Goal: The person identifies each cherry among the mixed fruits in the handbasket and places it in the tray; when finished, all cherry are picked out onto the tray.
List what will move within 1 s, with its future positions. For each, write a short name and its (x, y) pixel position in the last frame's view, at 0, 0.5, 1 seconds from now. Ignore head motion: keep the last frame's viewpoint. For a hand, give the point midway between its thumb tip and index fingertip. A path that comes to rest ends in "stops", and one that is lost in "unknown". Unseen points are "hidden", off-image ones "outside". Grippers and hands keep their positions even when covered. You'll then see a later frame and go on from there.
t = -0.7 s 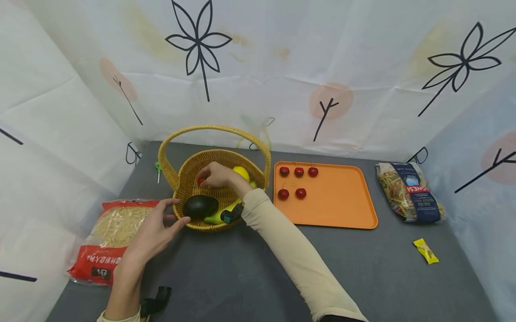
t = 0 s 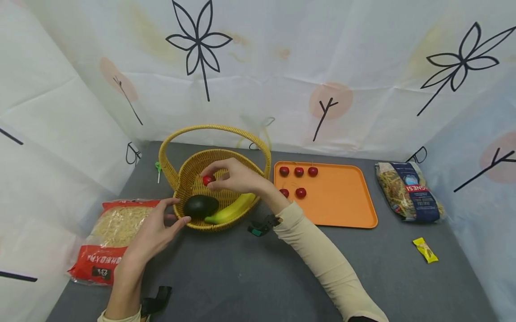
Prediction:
red cherry: (208, 180) (273, 186) (318, 188)
right hand: (204, 183) (269, 192) (315, 189)

